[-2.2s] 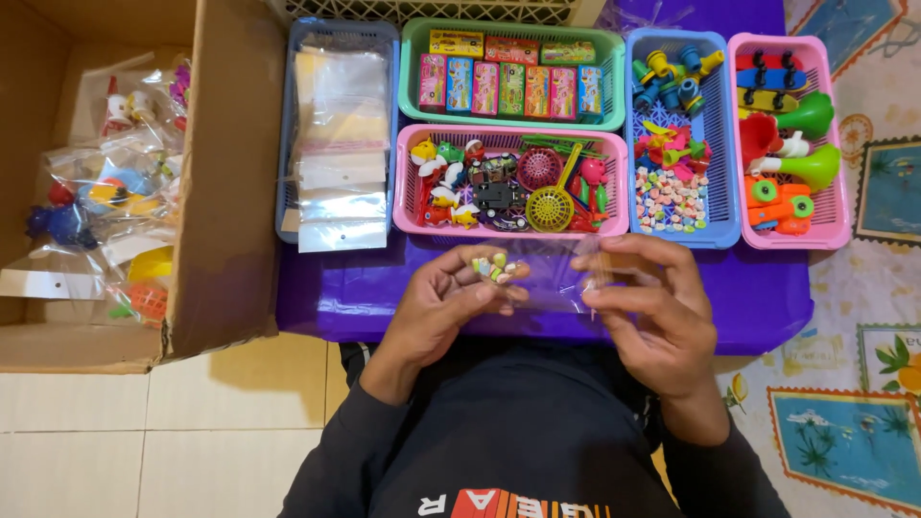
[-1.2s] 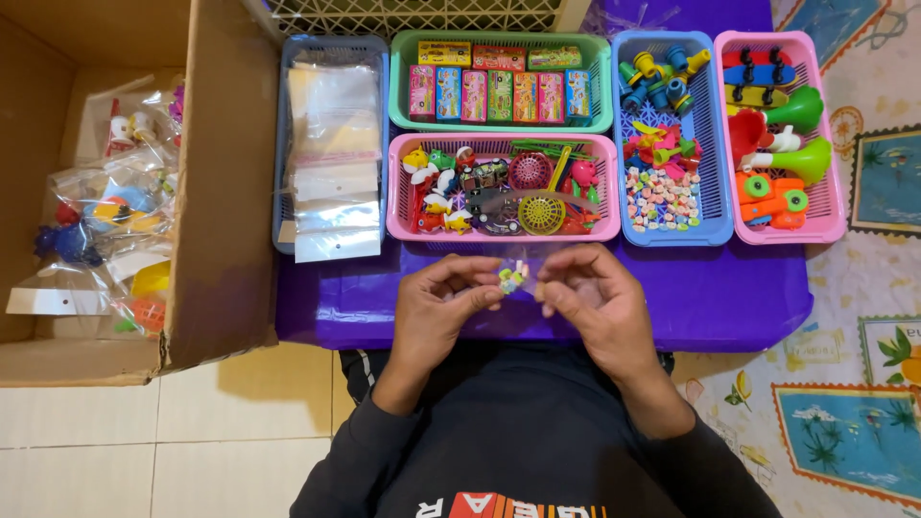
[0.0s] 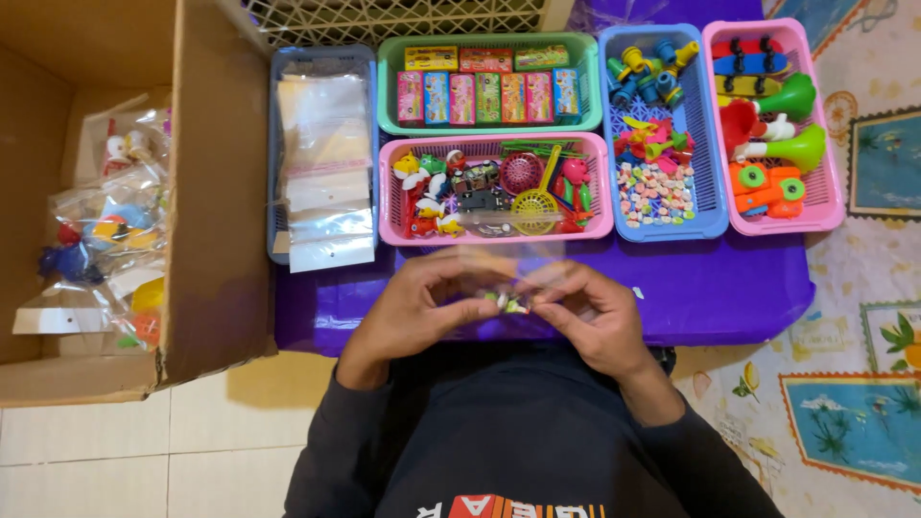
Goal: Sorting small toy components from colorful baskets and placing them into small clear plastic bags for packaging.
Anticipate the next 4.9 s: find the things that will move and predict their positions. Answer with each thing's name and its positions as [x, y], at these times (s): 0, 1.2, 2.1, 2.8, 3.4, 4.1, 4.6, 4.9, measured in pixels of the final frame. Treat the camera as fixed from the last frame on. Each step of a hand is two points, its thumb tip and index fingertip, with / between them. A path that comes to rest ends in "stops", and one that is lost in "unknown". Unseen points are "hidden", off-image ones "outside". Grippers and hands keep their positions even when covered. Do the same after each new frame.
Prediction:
clear plastic bag with small colorful beads: [515, 268] [530, 312] [526, 313] [533, 313] [517, 320] [517, 324] [519, 322] [531, 314]
thin clear adhesive backing strip: hidden hidden hidden hidden hidden hidden [508, 295] [542, 281]
left hand: [508, 313]/[518, 273] [518, 320]/[515, 298] [502, 318]/[526, 298] [515, 319]/[526, 306] [507, 319]/[518, 310] [509, 318]/[508, 310] stops
right hand: [535, 307]/[540, 304] [551, 285]/[570, 257] [569, 272]/[563, 266] [567, 324]/[573, 307] [505, 279]/[510, 282] [499, 279]/[515, 285] [511, 273]/[515, 274] [567, 251]/[566, 255]

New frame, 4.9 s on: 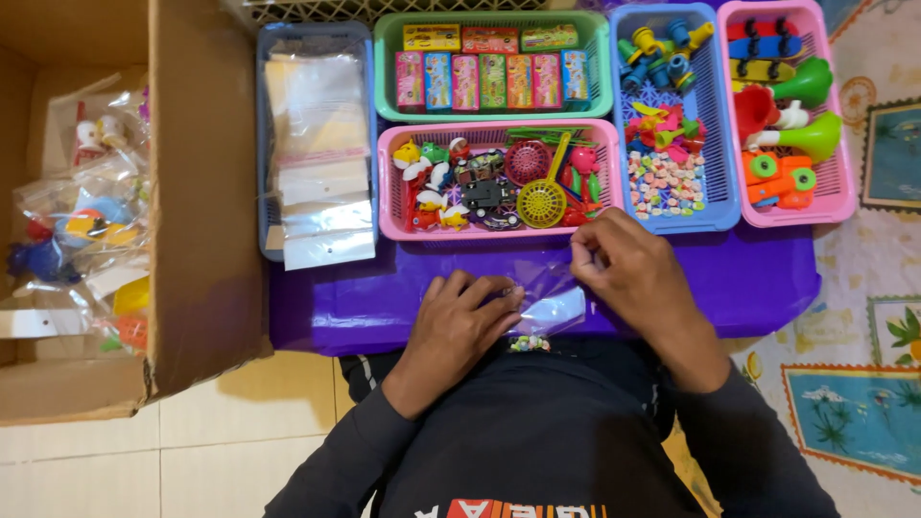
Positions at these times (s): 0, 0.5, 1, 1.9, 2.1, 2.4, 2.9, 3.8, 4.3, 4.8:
thin clear adhesive backing strip: [553, 273] [610, 260] [622, 167] outside outside outside outside outside outside outside
right hand: [578, 242]/[578, 247] [653, 240]/[656, 243] [674, 222]/[679, 225] outside outside outside outside outside outside outside

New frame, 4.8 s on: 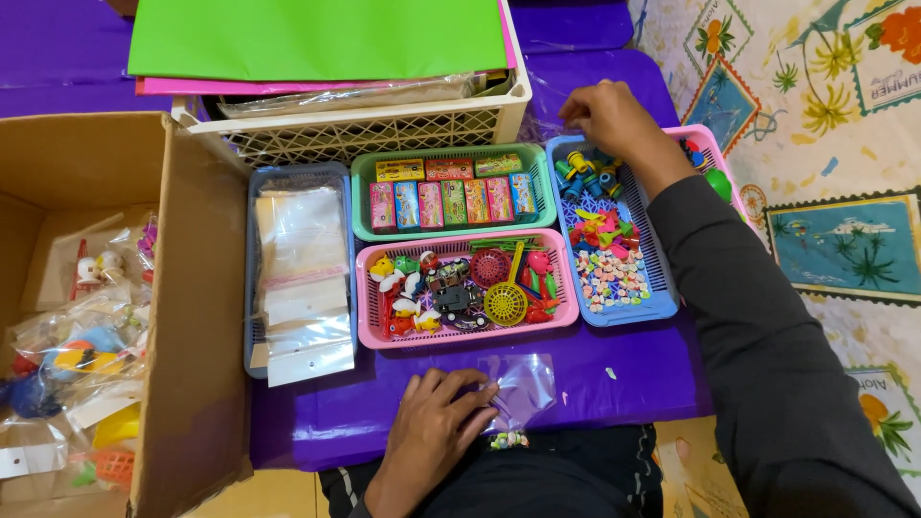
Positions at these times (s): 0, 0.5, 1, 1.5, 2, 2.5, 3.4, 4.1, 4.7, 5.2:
thin clear adhesive backing strip: [554, 124] [572, 119] [578, 118] [589, 115] [585, 120] [583, 113] hidden hidden hidden hidden
left hand: [495, 411]/[493, 388] [495, 412]/[494, 387] [495, 412]/[494, 386] [496, 413]/[497, 387] [496, 414]/[498, 388] [495, 416]/[496, 390] [495, 414]/[496, 387] [498, 413]/[496, 387] [496, 396]/[500, 386] [496, 398]/[497, 367]
right hand: [576, 123]/[560, 118] [590, 118]/[587, 121] [636, 119]/[595, 116] [633, 110]/[607, 114] [627, 119]/[601, 118] [620, 100]/[613, 90] [644, 3]/[674, 15] [592, 92]/[595, 102] [525, 386]/[528, 354] [529, 386]/[535, 365]

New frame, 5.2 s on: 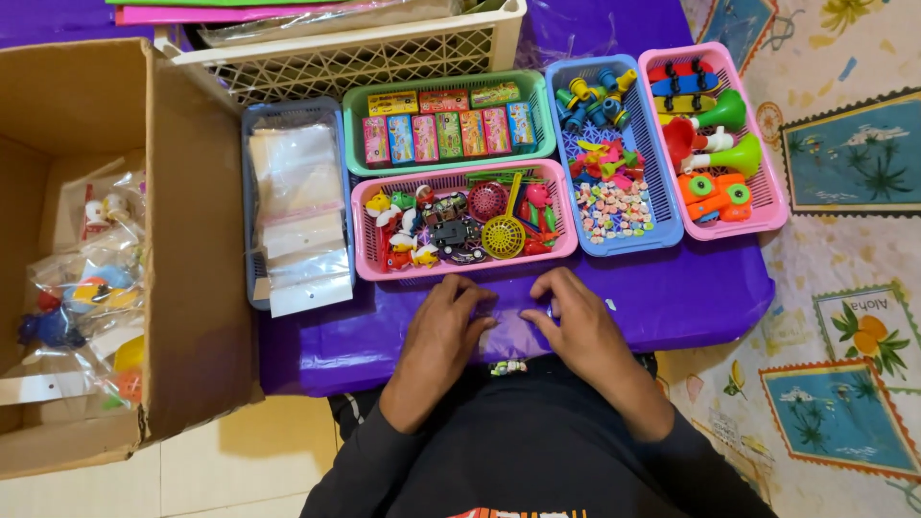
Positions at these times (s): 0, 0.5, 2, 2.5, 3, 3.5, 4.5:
left hand: [493, 325]/[494, 296] [490, 316]/[491, 305] [479, 330]/[481, 326] [484, 331]/[480, 332] [482, 333]/[478, 331] [474, 340]/[472, 337] [467, 346]/[473, 335]
right hand: [527, 315]/[532, 293] [536, 311]/[532, 293] [545, 320]/[535, 319] [544, 322]/[539, 323] [544, 325]/[543, 327] [549, 328]/[542, 324] [563, 341]/[513, 331]

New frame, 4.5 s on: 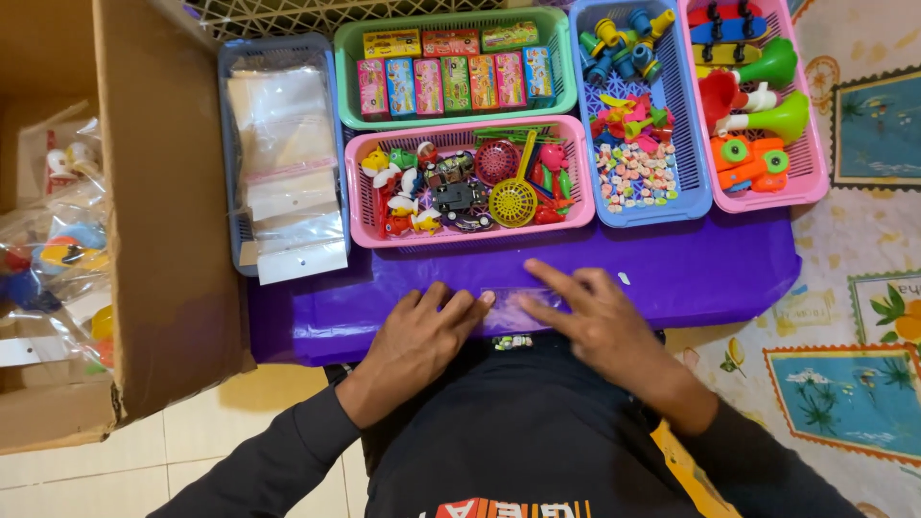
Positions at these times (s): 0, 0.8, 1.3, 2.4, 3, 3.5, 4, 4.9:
clear plastic bag with small colorful beads: [515, 317] [519, 316] [515, 319] [521, 317] [491, 277] [499, 287] stops
left hand: [471, 320]/[478, 308] [479, 340]/[492, 301] [474, 335]/[492, 302] [496, 301]/[487, 292] [471, 263]/[457, 212] [477, 304]/[470, 235] [462, 274]/[451, 235] [499, 276]/[497, 263]
right hand: [573, 316]/[521, 305] [599, 306]/[550, 302] [546, 312]/[499, 309] [539, 289]/[541, 277] [517, 260]/[509, 238] [524, 256]/[513, 262] [491, 290]/[479, 269] [511, 266]/[507, 260]

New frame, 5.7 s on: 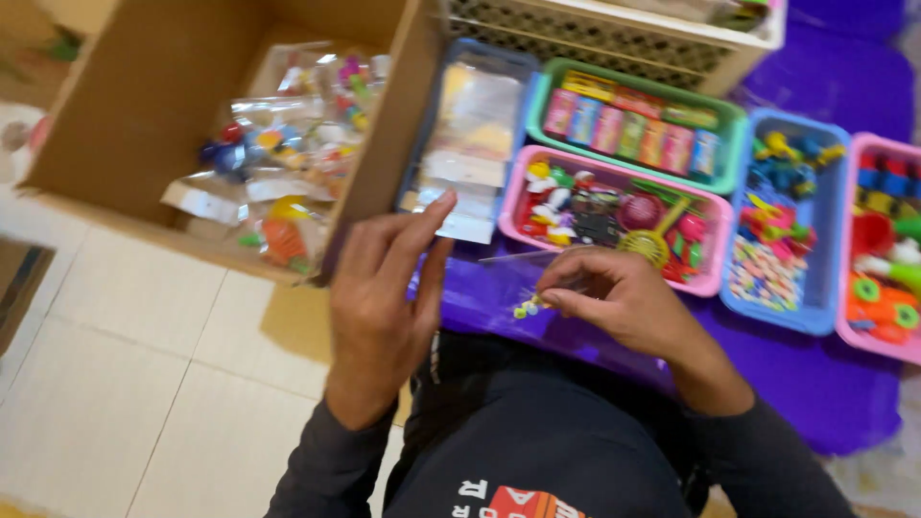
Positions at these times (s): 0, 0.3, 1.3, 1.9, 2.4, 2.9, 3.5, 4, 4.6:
clear plastic bag with small colorful beads: [518, 288] [392, 217] hidden hidden hidden hidden hidden hidden hidden
left hand: [444, 237]/[449, 197] [350, 247]/[321, 208] [351, 218]/[346, 212] [439, 188]/[448, 171] [440, 174]/[448, 171] [437, 169]/[448, 158] [433, 170]/[441, 167] [432, 178]/[440, 170] [436, 187]/[431, 143]
right hand: [544, 296]/[539, 287] [419, 231]/[411, 214] [476, 214]/[465, 202] [471, 189]/[460, 182] [469, 175]/[472, 177] [468, 172]/[469, 173] [462, 169]/[460, 171] [474, 156]/[473, 153] [465, 170]/[468, 164]

